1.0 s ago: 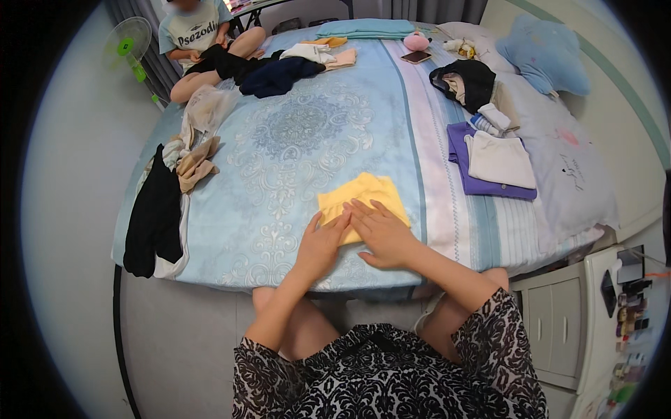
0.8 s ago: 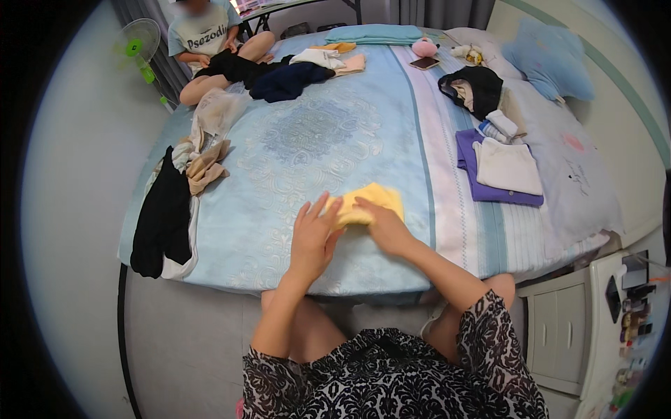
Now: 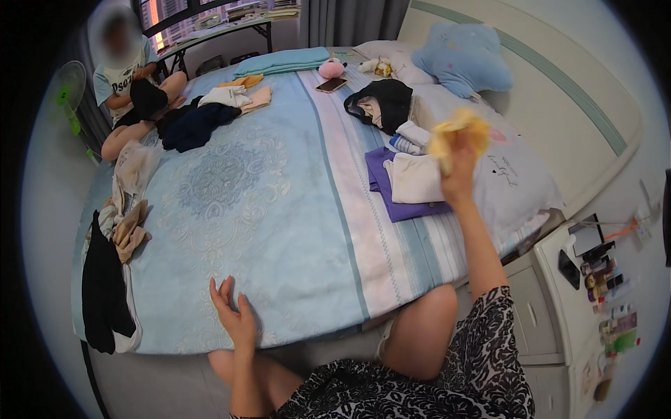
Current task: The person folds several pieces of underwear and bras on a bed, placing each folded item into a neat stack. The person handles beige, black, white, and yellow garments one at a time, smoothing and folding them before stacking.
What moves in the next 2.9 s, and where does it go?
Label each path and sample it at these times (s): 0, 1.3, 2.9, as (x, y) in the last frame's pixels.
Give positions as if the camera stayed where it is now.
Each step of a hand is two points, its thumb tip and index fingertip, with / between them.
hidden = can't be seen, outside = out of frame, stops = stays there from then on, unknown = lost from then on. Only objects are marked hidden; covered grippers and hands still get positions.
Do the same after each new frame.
folded yellow underwear: (459, 138) (405, 121) (422, 169)
left hand: (241, 297)/(215, 277) (247, 299)/(232, 278) (251, 297)/(247, 283)
right hand: (444, 165)/(449, 143) (425, 107)/(406, 102) (428, 192)/(417, 174)

